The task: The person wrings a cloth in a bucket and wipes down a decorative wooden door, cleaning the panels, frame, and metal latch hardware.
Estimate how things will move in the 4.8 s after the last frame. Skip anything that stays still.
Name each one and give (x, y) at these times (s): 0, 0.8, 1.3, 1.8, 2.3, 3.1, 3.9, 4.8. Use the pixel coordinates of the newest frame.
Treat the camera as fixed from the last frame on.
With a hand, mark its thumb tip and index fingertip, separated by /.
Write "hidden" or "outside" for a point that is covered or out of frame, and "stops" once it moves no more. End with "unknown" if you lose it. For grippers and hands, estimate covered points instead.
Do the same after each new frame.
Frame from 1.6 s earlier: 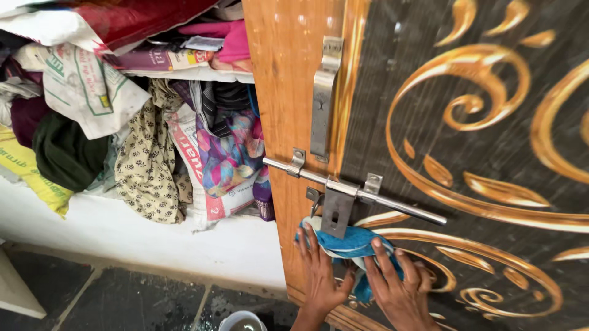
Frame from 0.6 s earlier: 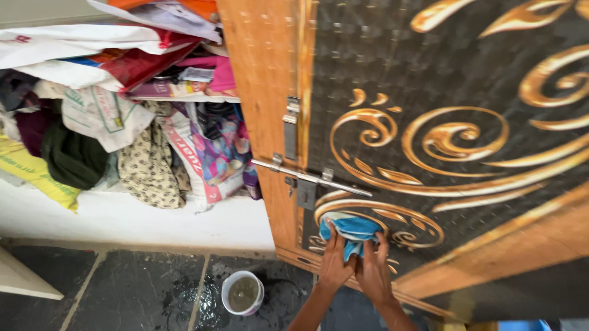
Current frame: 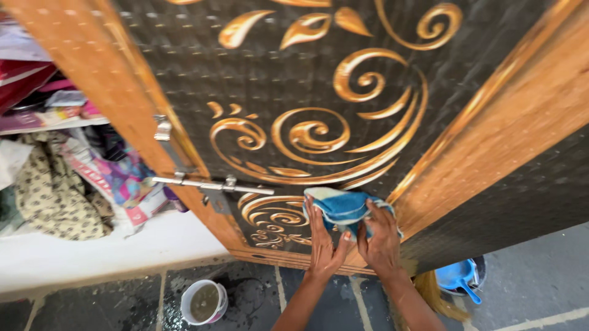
blue and white striped cloth: (346, 208) (428, 220) (525, 197) (495, 236) (565, 171) (527, 199) (491, 78) outside
left hand: (348, 230)/(318, 204) (439, 247)/(436, 220) (526, 214)/(530, 188) (485, 249)/(506, 232) (574, 202)/outside (532, 231)/(546, 205) (493, 109)/(497, 66) (172, 29)/outside
right hand: (362, 223)/(369, 211) (437, 250)/(439, 233) (521, 214)/(530, 203) (483, 254)/(491, 244) (539, 201)/(560, 177) (509, 219)/(522, 205) (479, 142)/(517, 113) (257, 68)/(260, 17)

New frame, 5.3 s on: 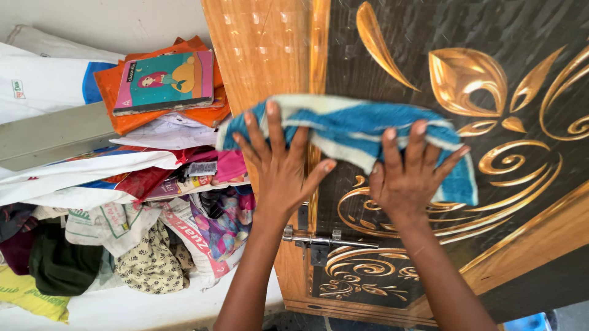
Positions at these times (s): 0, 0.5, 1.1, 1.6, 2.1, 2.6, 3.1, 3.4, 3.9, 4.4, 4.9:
blue and white striped cloth: (348, 129) (337, 197) (328, 209) (329, 227) (329, 222) (304, 222) (284, 226) (261, 198) (280, 233) (320, 241) (330, 238)
left hand: (337, 163)/(310, 116) (334, 222)/(312, 185) (332, 240)/(315, 208) (318, 222)/(314, 217) (311, 227)/(301, 224) (302, 231)/(292, 218) (268, 226)/(256, 223) (259, 206)/(236, 196) (269, 242)/(270, 225) (319, 256)/(315, 249) (324, 252)/(329, 234)
right hand: (379, 159)/(391, 130) (353, 214)/(356, 196) (330, 237)/(328, 215) (346, 260)/(331, 242) (371, 234)/(361, 223) (331, 241)/(325, 229) (305, 244)/(312, 233) (284, 221)/(279, 199) (300, 266)/(292, 240) (350, 247)/(340, 229) (355, 254)/(343, 234)

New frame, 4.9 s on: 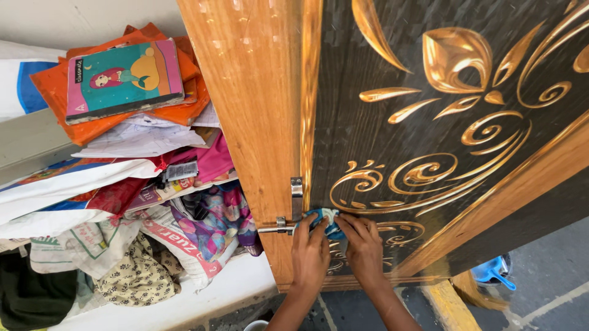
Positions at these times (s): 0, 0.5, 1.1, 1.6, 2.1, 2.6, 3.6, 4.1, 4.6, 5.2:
blue and white striped cloth: (326, 222) (359, 222) (294, 234) (375, 236) (357, 188) (409, 170) (583, 115) outside (559, 169) (543, 165)
left hand: (322, 237)/(325, 218) (349, 237)/(356, 219) (280, 248)/(282, 229) (359, 251)/(368, 235) (339, 206)/(338, 184) (416, 223)/(386, 186) (588, 165)/outside outside (569, 223)/(547, 178) (577, 209)/(546, 170)
right hand: (352, 233)/(339, 216) (382, 233)/(371, 214) (312, 247)/(298, 229) (388, 244)/(386, 223) (378, 189)/(379, 185) (396, 195)/(417, 167) (556, 135)/outside outside (541, 187)/outside (541, 182)/(563, 158)

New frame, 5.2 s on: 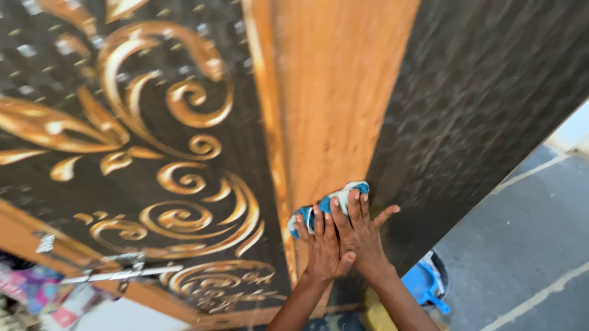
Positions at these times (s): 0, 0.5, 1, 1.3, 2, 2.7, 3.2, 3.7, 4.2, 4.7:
blue and white striped cloth: (329, 206) (443, 177) (457, 199) (488, 154) (392, 166) (489, 143) (456, 120) (299, 122) (226, 186) (180, 159)
left hand: (356, 253)/(331, 212) (460, 233)/(451, 183) (473, 239)/(472, 204) (493, 215)/(492, 165) (402, 216)/(388, 173) (497, 191)/(500, 148) (453, 175)/(455, 125) (290, 177)/(285, 122) (215, 218)/(217, 178) (162, 186)/(169, 138)
right hand: (335, 223)/(340, 199) (428, 195)/(468, 174) (430, 212)/(475, 194) (463, 173)/(519, 148) (389, 188)/(412, 158) (463, 159)/(517, 139) (424, 137)/(487, 109) (275, 157)/(313, 109) (222, 213)/(243, 178) (167, 194)/(196, 156)

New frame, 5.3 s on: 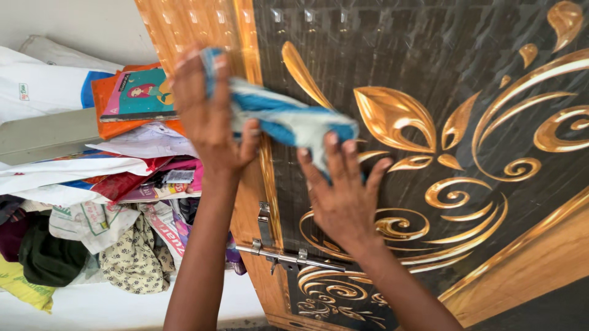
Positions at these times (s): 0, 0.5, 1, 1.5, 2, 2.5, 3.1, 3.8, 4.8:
blue and white striped cloth: (276, 115) (317, 139) (418, 143) (581, 134) outside outside outside outside outside
left hand: (259, 117)/(229, 62) (316, 148)/(283, 104) (419, 169)/(420, 123) (576, 164)/outside outside outside outside outside outside
right hand: (313, 178)/(306, 150) (338, 196)/(344, 165) (403, 191)/(437, 144) (539, 194)/outside outside outside outside outside outside

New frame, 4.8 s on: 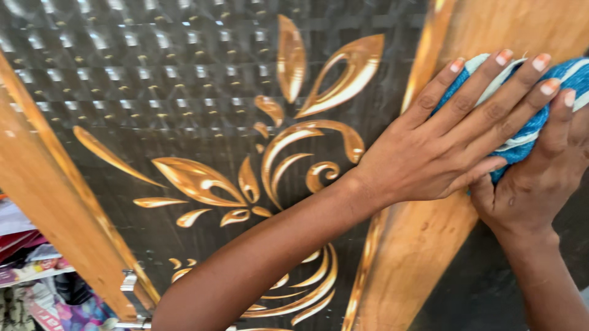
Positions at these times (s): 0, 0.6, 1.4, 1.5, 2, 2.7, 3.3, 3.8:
blue and white striped cloth: (511, 101) (394, 163) (376, 80) (360, 78) (324, 142) (207, 89) outside (64, 183)
left hand: (500, 164)/(539, 90) (373, 214)/(396, 159) (351, 130)/(372, 43) (337, 118)/(348, 33) (308, 175)/(321, 122) (184, 119)/(179, 52) outside (81, 210)/(51, 170)
right hand: (471, 158)/(563, 109) (367, 209)/(425, 161) (337, 164)/(404, 91) (334, 167)/(394, 95) (311, 208)/(346, 151) (202, 162)/(239, 99) (36, 148)/(32, 73) (80, 228)/(43, 185)

